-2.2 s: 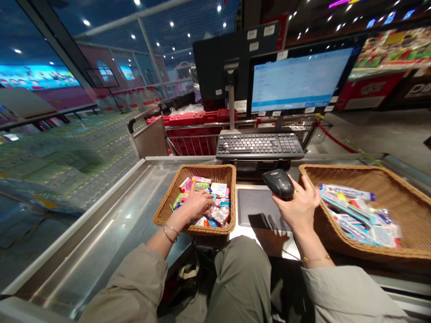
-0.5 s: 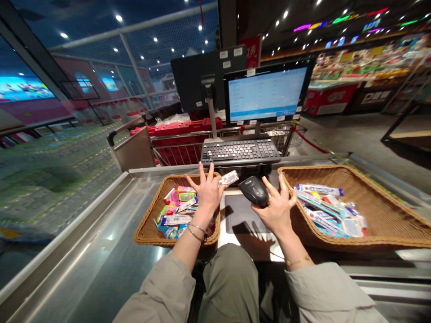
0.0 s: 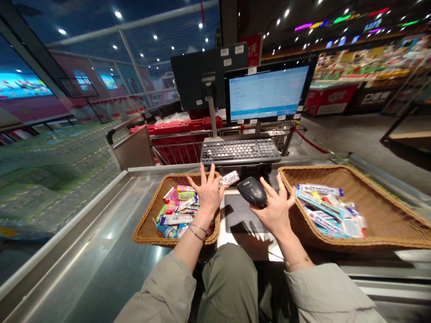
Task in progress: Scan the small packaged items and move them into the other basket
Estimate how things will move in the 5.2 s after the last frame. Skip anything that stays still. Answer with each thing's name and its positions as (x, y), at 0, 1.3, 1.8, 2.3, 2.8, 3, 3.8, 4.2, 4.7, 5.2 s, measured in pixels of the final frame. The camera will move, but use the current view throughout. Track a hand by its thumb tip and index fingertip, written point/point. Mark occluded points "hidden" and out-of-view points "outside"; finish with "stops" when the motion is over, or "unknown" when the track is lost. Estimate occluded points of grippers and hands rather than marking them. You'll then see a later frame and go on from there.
black handheld barcode scanner: (252, 191) (251, 193) (277, 187) (342, 191) (406, 207) (411, 210) (312, 174) (263, 175) (259, 181) (260, 182)
small white rectangular candy pack: (230, 179) (230, 178) (241, 179) (284, 185) (326, 201) (326, 218) hidden hidden hidden hidden
left hand: (226, 185)/(223, 178) (226, 186)/(224, 178) (237, 186)/(233, 178) (275, 191)/(273, 181) (314, 203)/(316, 191) (316, 206)/(317, 189) (247, 191)/(244, 174) (208, 193)/(207, 183) (211, 228)/(216, 209) (210, 226)/(213, 211)
right hand: (253, 201)/(255, 199) (252, 202)/(253, 199) (272, 196)/(279, 186) (328, 198)/(346, 189) (381, 211)/(398, 208) (385, 213)/(400, 213) (302, 182)/(314, 172) (258, 183)/(263, 179) (255, 188)/(260, 182) (256, 189)/(262, 182)

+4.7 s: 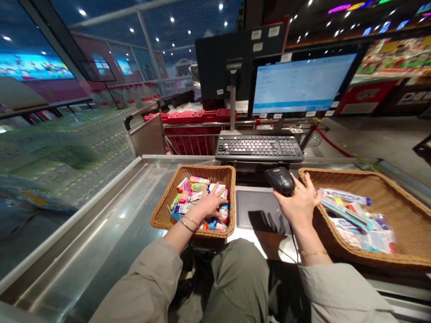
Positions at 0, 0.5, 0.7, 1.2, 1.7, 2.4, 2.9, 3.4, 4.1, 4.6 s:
blue and white chocolate egg: (223, 213) (222, 212) (222, 210) (210, 193) (202, 195) (199, 195) (207, 195) (208, 193) (208, 196) (208, 186)
left hand: (223, 221)/(228, 203) (222, 219)/(226, 204) (225, 221)/(227, 205) (213, 205)/(212, 191) (204, 202)/(205, 192) (201, 196)/(196, 191) (207, 202)/(201, 196) (207, 202)/(210, 189) (212, 198)/(208, 192) (212, 189)/(210, 182)

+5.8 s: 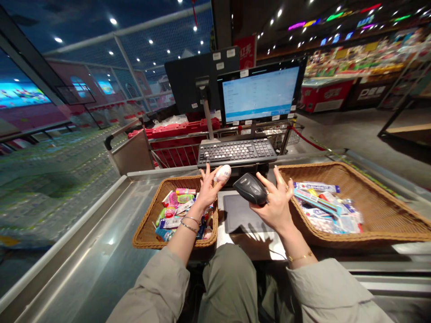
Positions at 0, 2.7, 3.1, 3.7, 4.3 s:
black handheld barcode scanner: (251, 188) hidden (318, 177) (271, 180) (271, 182)
left hand: (224, 180)/(220, 167) (286, 191)/(287, 169) (246, 194)/(243, 174) (206, 197)/(204, 184) (211, 211)/(209, 213)

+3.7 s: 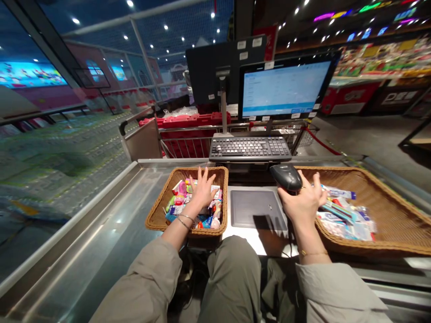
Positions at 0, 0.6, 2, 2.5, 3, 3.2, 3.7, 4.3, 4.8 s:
black handheld barcode scanner: (286, 178) (286, 180) (287, 181) (288, 182) (285, 182) (281, 183) (270, 186) (267, 187) (266, 188)
flat cream-colored lollipop packet: hidden hidden (201, 200) (201, 198) (210, 180) (216, 176) (236, 171) (244, 170) (246, 170)
left hand: (216, 189)/(215, 176) (218, 203)/(217, 204) (194, 204)/(197, 196) (194, 202)/(196, 196) (204, 185)/(207, 178) (210, 182)/(212, 173) (230, 176)/(232, 168) (238, 176)/(241, 167) (240, 176)/(244, 166)
right hand: (279, 184)/(291, 173) (279, 186)/(292, 175) (279, 188)/(293, 176) (281, 188)/(293, 177) (279, 189)/(291, 176) (276, 192)/(283, 182) (270, 195)/(273, 195) (268, 197)/(269, 194) (268, 197)/(269, 194)

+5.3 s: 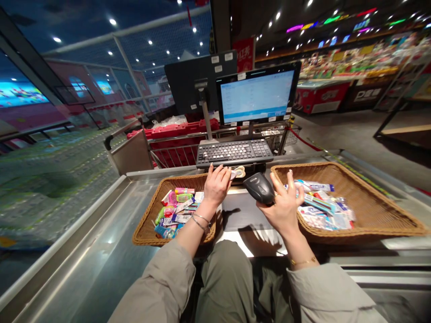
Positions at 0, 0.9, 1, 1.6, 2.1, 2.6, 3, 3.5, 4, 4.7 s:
black handheld barcode scanner: (260, 188) (360, 192) (373, 195) (398, 198) (330, 177) (274, 171) (264, 176) (266, 178) (262, 180) (260, 181)
flat cream-colored lollipop packet: (238, 172) (290, 187) (303, 189) (328, 203) stops
orange and white chocolate egg: (207, 213) (207, 213) (207, 213) (207, 213) (207, 213) (207, 213) (207, 213) (207, 213) (207, 211) (202, 189)
left hand: (230, 179)/(233, 170) (284, 188)/(292, 181) (297, 191)/(305, 183) (313, 193)/(317, 178) (270, 189)/(271, 174) (216, 186)/(216, 174) (207, 200)/(208, 191) (211, 217)/(212, 209) (208, 217)/(210, 203) (207, 196)/(201, 182)
right hand: (260, 198)/(262, 194) (343, 199)/(375, 187) (354, 201)/(389, 191) (374, 202)/(413, 197) (316, 185)/(341, 172) (267, 179)/(280, 166) (259, 184)/(268, 174) (260, 185)/(269, 175) (257, 186)/(267, 175) (256, 188)/(266, 174)

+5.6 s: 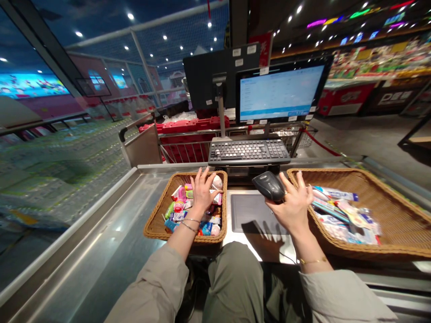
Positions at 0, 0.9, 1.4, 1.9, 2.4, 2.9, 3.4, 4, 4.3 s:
black handheld barcode scanner: (269, 186) (262, 191) (260, 193) (257, 195) (256, 196) (266, 194) (314, 190) (392, 200) (411, 204)
orange and white chocolate egg: (216, 183) (233, 176) (234, 175) (235, 175) (235, 175) (240, 175) (272, 176) (317, 189) (336, 200)
left hand: (219, 189)/(215, 174) (236, 185)/(231, 169) (236, 185)/(230, 168) (235, 185)/(231, 168) (236, 185)/(232, 167) (240, 185)/(236, 168) (271, 186)/(268, 166) (310, 199)/(320, 181) (329, 202)/(340, 186)
right hand: (267, 196)/(271, 192) (265, 201)/(266, 198) (263, 203)/(265, 200) (261, 204)/(262, 201) (260, 205)/(259, 200) (268, 203)/(270, 201) (304, 197)/(319, 185) (369, 203)/(410, 194) (384, 206)/(430, 200)

